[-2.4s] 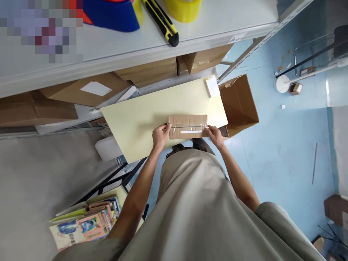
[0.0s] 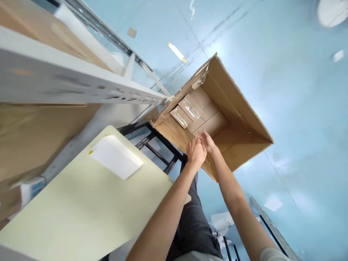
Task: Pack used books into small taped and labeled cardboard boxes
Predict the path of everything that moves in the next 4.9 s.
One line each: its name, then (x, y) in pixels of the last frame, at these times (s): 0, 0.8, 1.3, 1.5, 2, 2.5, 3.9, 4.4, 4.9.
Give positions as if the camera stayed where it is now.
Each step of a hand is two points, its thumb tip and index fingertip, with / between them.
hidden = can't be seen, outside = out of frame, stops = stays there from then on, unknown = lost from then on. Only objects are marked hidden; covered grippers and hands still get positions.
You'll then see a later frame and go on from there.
stack of used books with yellow covers: hidden outside outside outside outside outside outside outside (129, 259)
left hand: (201, 146)/(201, 140) outside outside outside outside outside outside outside outside
right hand: (203, 128)/(198, 133) outside outside outside outside outside outside outside outside

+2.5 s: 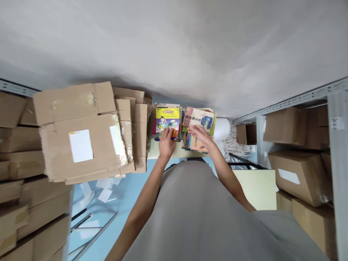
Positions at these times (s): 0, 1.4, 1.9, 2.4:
stack of used books with yellow covers: (167, 122) (162, 125) (169, 125) (176, 125)
left hand: (175, 140)/(174, 128) (168, 142)/(165, 143) (167, 142)/(163, 140) (163, 140)/(163, 136)
right hand: (189, 126)/(189, 128) (176, 119)/(179, 117) (162, 113)/(167, 102) (165, 102)/(175, 108)

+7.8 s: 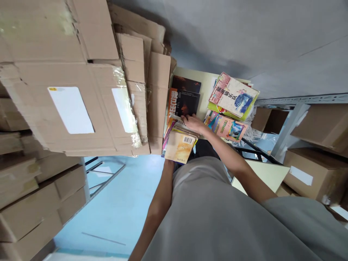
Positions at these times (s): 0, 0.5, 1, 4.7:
stack of used books with yellow covers: (181, 142) (186, 129) (185, 123) hidden
right hand: (184, 120)/(181, 117) (179, 92)/(185, 102) unknown

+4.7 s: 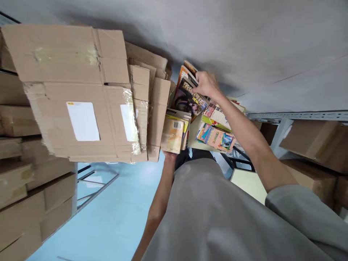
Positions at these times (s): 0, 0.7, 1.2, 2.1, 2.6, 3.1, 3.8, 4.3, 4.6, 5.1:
dark paperback with white Chinese title: hidden hidden hidden hidden (264, 111) (287, 179) (266, 224) (288, 258) outside outside
bunch of magazines with dark and orange sci-fi cover: (189, 92) (237, 99) (226, 114) (223, 113) (217, 105) (227, 114) (229, 116) stops
right hand: (186, 90)/(194, 82) (260, 100)/(262, 102) (241, 120)/(241, 124) (254, 118)/(245, 119) (282, 116)/(268, 116) (336, 219)/(311, 195) (277, 248)/(278, 235) outside/(278, 250) outside/(278, 260) outside/(282, 247)

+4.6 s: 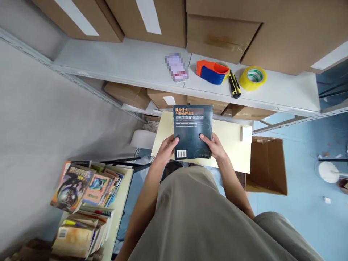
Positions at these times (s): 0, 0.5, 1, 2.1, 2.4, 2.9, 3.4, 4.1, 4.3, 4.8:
dark paperback with white Chinese title: (192, 132) (190, 124) (180, 137) (182, 140) (185, 134) (185, 139) (186, 147) (182, 136) (182, 135) (177, 139)
left hand: (180, 137)/(182, 137) (189, 141)/(187, 136) (169, 142)/(170, 144) (172, 144)/(171, 142) (188, 150)/(184, 142) (173, 146)/(170, 138) (168, 146)/(165, 143) (166, 136)/(166, 143) (167, 135)/(167, 141) (170, 144)/(170, 138)
right hand: (200, 135)/(198, 134) (179, 139)/(184, 131) (189, 139)/(188, 140) (192, 141)/(194, 130) (180, 149)/(181, 142) (194, 146)/(194, 141) (198, 148)/(193, 140) (197, 136)/(199, 140) (196, 136)/(199, 140) (183, 143)/(186, 140)

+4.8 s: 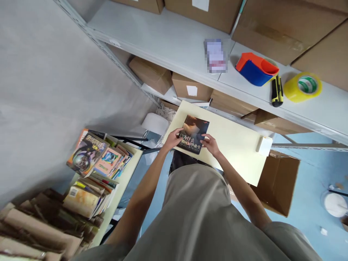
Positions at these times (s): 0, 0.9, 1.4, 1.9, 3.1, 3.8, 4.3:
dark paperback with white Chinese title: (192, 134) (187, 120) (184, 124) stops
flattened cardboard box with white labels: hidden outside outside outside (139, 141) (228, 134) (232, 137)
left hand: (185, 137)/(185, 130) (147, 167)/(147, 164) outside/(53, 259) outside (118, 197)/(125, 184) (196, 135)/(195, 130) unknown
right hand: (199, 140)/(201, 136) (173, 130)/(174, 128) (67, 227)/(83, 211) outside/(47, 257) (208, 160)/(217, 140) (258, 151)/(258, 149) (254, 162)/(256, 160)

